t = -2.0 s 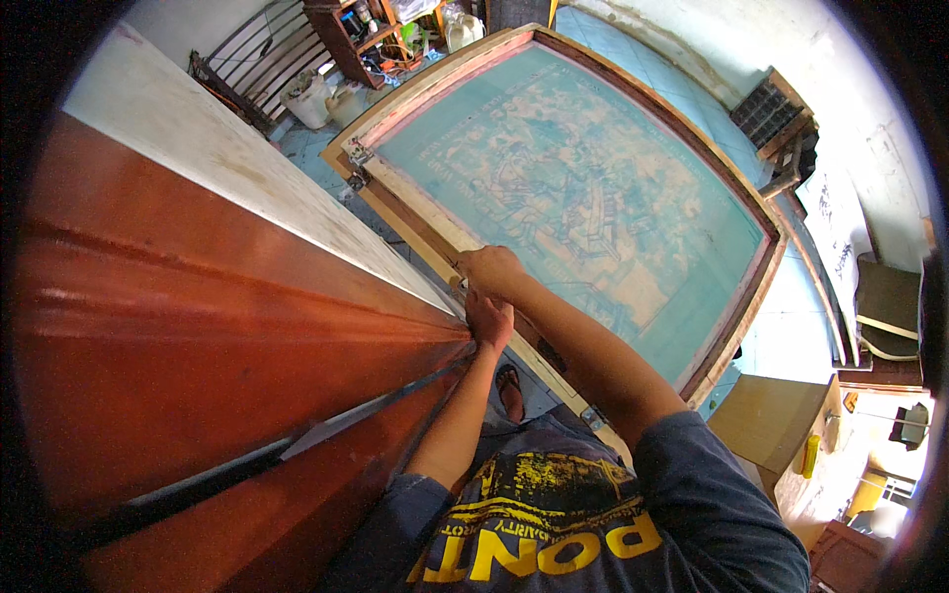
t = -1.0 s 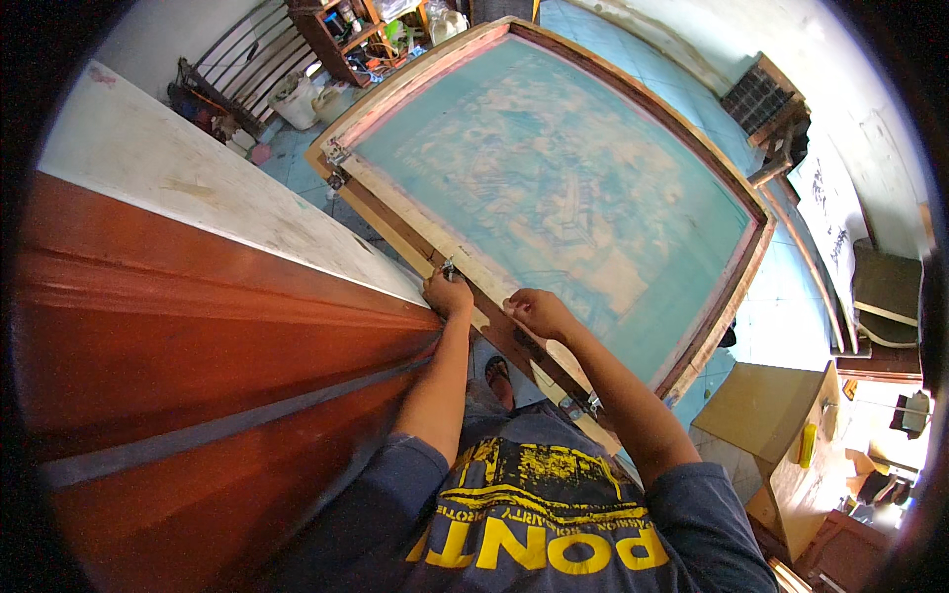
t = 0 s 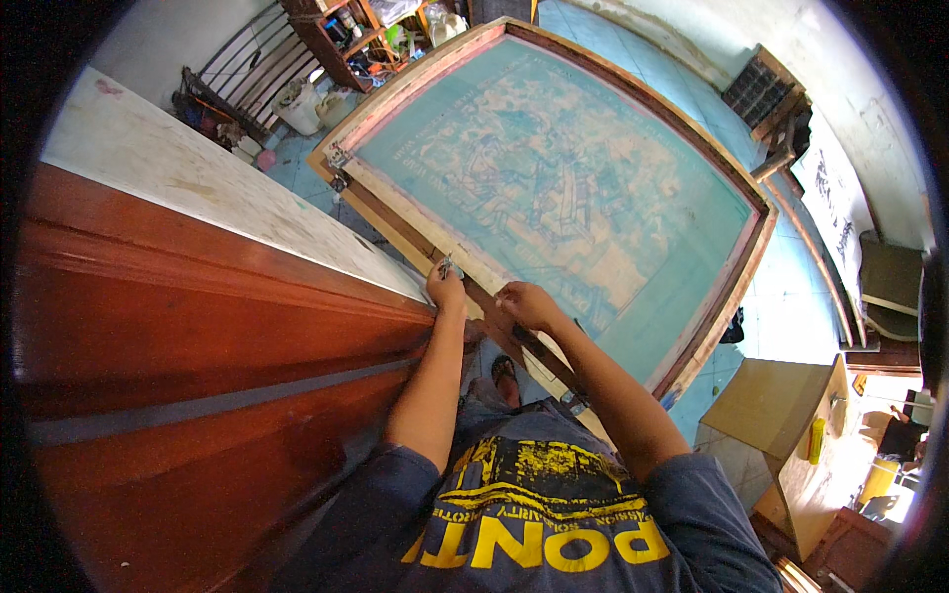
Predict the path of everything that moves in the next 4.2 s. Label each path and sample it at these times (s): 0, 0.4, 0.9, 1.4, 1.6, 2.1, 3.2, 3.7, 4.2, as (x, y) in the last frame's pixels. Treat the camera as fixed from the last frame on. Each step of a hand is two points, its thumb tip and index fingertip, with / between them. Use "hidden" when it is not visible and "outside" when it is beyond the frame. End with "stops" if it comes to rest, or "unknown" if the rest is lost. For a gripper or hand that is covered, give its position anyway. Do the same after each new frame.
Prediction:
small metal wrench: (500, 299) (470, 264) (461, 262) (461, 256) (460, 254) (460, 248) hidden hidden (463, 261)
right hand: (500, 304)/(501, 298) (466, 267)/(477, 264) (451, 263)/(469, 261) (449, 250)/(453, 241) (445, 261)/(463, 258) (462, 250)/(462, 243) (450, 253)/(447, 248) (458, 263)/(449, 256) (462, 263)/(468, 260)

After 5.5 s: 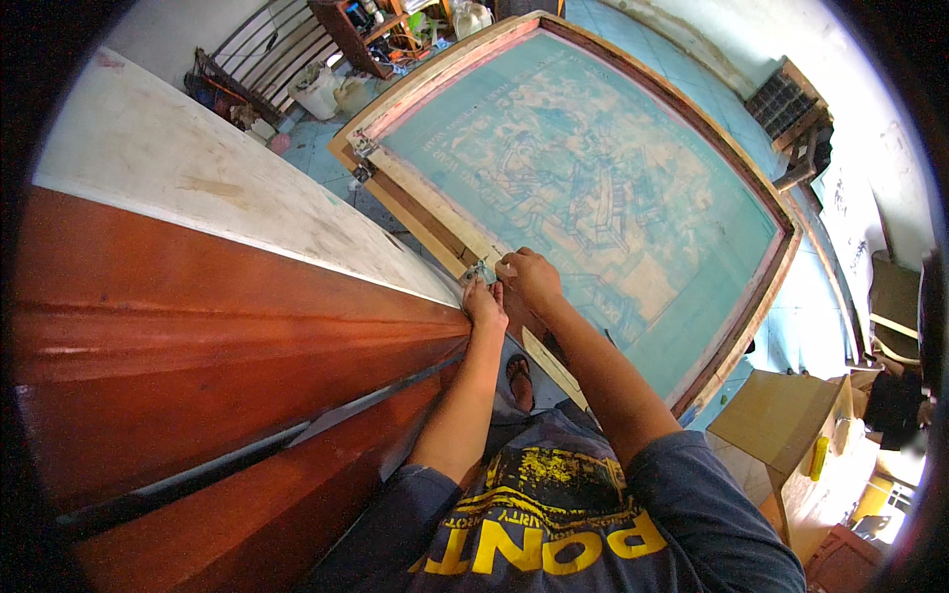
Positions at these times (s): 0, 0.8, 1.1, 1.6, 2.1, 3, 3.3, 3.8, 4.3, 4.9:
right hand: (506, 273)/(506, 265) (502, 254)/(497, 243) (510, 282)/(506, 272) (493, 268)/(499, 267) (509, 277)/(506, 262) (506, 294)/(505, 279) (471, 271)/(491, 268) (473, 261)/(481, 256) (514, 282)/(513, 267) (507, 268)/(515, 265)

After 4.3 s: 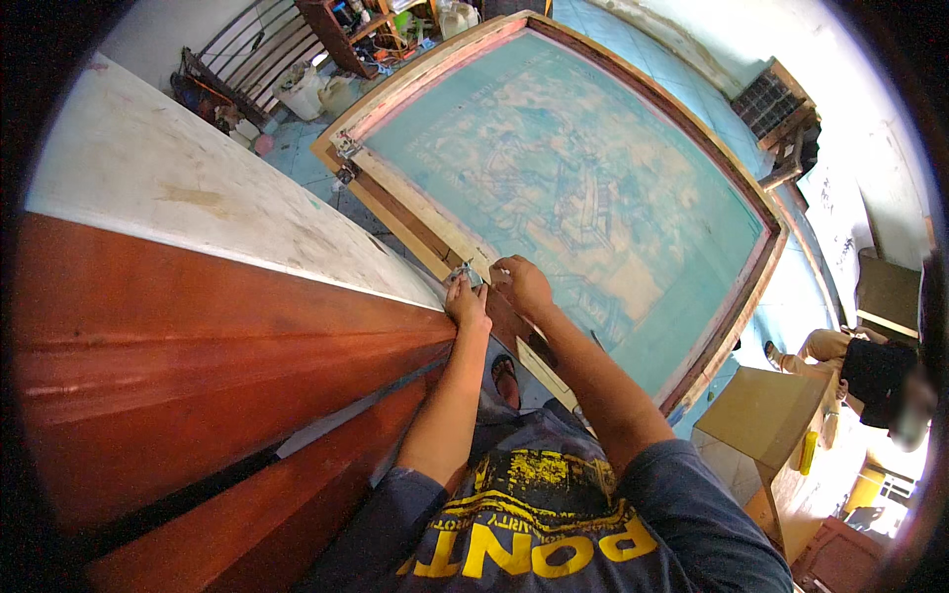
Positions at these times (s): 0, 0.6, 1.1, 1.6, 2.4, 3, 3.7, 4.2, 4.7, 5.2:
small metal wrench: (494, 273) (488, 269) (486, 276) (483, 282) (487, 285) (486, 285) (490, 278) (490, 283) (518, 292) (556, 293)
left hand: (460, 274)/(459, 273) (463, 274)/(464, 269) (466, 280)/(470, 275) (464, 281)/(471, 279) (465, 273)/(470, 273) (473, 270)/(477, 274) (478, 257)/(487, 272) (479, 272)/(490, 271) (505, 292)/(497, 289) (484, 290)/(458, 276)
right hand: (499, 283)/(498, 269) (493, 269)/(500, 266) (478, 275)/(478, 258) (490, 287)/(489, 278) (497, 289)/(498, 269) (490, 293)/(488, 284) (493, 288)/(489, 285) (488, 288)/(488, 284) (519, 283)/(522, 287) (558, 282)/(556, 285)

